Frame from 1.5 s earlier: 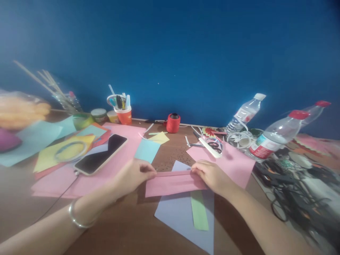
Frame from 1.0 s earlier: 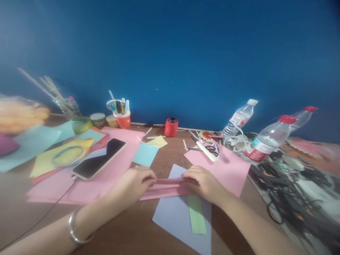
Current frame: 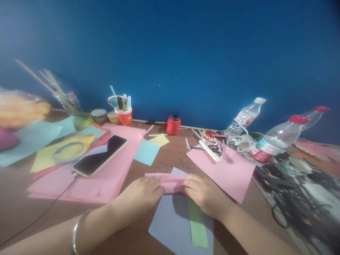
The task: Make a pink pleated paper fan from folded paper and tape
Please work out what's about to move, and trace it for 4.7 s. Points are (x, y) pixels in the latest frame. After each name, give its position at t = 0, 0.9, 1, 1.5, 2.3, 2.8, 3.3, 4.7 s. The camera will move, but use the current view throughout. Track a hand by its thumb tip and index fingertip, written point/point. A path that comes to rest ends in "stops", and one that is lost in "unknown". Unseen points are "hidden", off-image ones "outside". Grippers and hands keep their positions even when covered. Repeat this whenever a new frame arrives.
left hand: (152, 190)/(154, 198) (159, 183)/(161, 191) (158, 185)/(162, 191) (151, 186)/(155, 197) (149, 189)/(158, 196) (140, 194)/(169, 192) (158, 194)/(170, 192) unknown
right hand: (187, 188)/(187, 196) (184, 184)/(180, 185) (184, 184)/(181, 186) (183, 184)/(180, 185) (183, 185)/(181, 186) (183, 185)/(178, 186) (180, 190)/(174, 193) (194, 186)/(190, 189)

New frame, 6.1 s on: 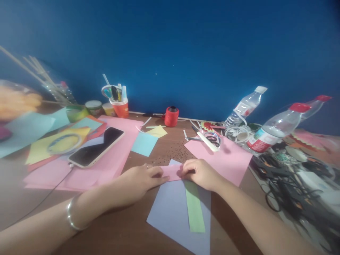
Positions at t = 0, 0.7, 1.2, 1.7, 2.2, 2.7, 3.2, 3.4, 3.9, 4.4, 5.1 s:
pink folded paper strip: (170, 173) (167, 173) (165, 175) (171, 174) (172, 172) (171, 172) (170, 176) (168, 188) (167, 185) (170, 187) (169, 188)
right hand: (183, 177)/(180, 178) (191, 175)/(195, 176) (190, 176)/(183, 181) (186, 180)/(184, 179) (187, 179)/(193, 182) (183, 179)/(181, 178) (178, 173)/(178, 179) (177, 177)/(178, 183) (181, 179)/(178, 180) (183, 181)/(186, 187) (186, 180)/(185, 182)

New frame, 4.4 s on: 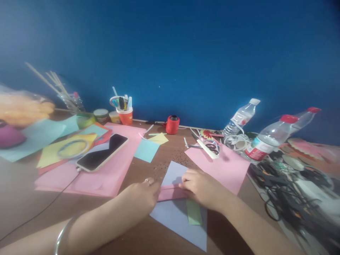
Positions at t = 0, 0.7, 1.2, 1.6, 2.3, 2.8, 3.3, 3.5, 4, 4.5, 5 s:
pink folded paper strip: (171, 193) (170, 193) (171, 193) (168, 192) (169, 183) (171, 178) (172, 166) (169, 164) (165, 190) (167, 195) (166, 193)
left hand: (145, 195)/(154, 195) (138, 193)/(148, 193) (146, 193)/(153, 196) (147, 191)/(153, 190) (153, 178)/(157, 180) (157, 181)/(158, 187) (155, 175)/(148, 167) (161, 173)/(162, 171) (163, 176)/(167, 173) (169, 182)/(169, 184) (168, 187)/(173, 184)
right hand: (183, 186)/(186, 193) (187, 186)/(186, 188) (187, 183)/(190, 193) (181, 184)/(181, 187) (184, 180)/(181, 181) (187, 181)/(181, 182) (190, 180)/(185, 181) (186, 180)/(180, 180) (174, 181)/(174, 167) (171, 181)/(170, 183) (181, 173)/(180, 164)

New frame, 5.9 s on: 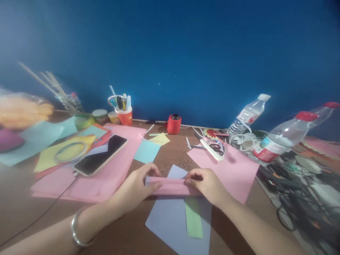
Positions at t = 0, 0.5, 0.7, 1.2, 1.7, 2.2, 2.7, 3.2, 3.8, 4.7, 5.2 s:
pink folded paper strip: (172, 187) (172, 179) (172, 184) (172, 194) (173, 195) (170, 198) (165, 200) (159, 208) (157, 204) (162, 192) (165, 192)
left hand: (158, 182)/(157, 178) (154, 170)/(152, 166) (155, 177)/(157, 175) (158, 189)/(158, 195) (157, 189)/(156, 197) (159, 194)/(164, 201) (152, 190)/(168, 188) (147, 192)/(152, 194) (147, 192)/(154, 192) (152, 192)/(152, 192) unknown
right hand: (185, 181)/(186, 183) (187, 176)/(186, 180) (187, 180)/(186, 185) (188, 185)/(183, 190) (187, 184)/(185, 190) (181, 191)/(178, 196) (173, 205)/(169, 203) (158, 196)/(155, 202) (162, 207)/(163, 205) (161, 190)/(158, 194) (160, 195)/(162, 195)

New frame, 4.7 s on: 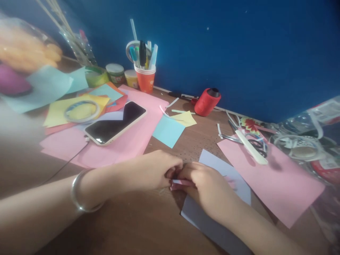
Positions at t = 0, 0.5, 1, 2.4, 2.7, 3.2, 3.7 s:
pink folded paper strip: (184, 183) (186, 183) (188, 181) (196, 182) (196, 186) (198, 190) (200, 190)
right hand: (183, 180)/(177, 182) (179, 183)/(183, 186) (188, 179)/(186, 183) (215, 180)/(207, 184) (214, 184)/(210, 188) (215, 190)/(207, 186) (216, 186)/(208, 186)

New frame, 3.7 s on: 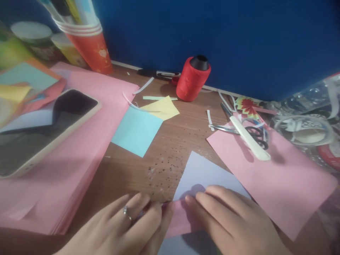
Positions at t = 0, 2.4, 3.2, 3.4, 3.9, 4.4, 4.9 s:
pink folded paper strip: (182, 218) (177, 223) (193, 212) (194, 213) (181, 216) (176, 213) (172, 206)
left hand: (152, 237)/(168, 214) outside/(169, 224) outside/(173, 226) outside/(170, 221) (153, 234)/(152, 234) (130, 228)/(137, 233) (144, 217)/(159, 203)
right hand: (204, 219)/(194, 208) (195, 215)/(176, 199) (236, 210)/(216, 192) (238, 210)/(221, 193) (207, 224)/(195, 218) (203, 211)/(196, 215) (194, 199)/(197, 216)

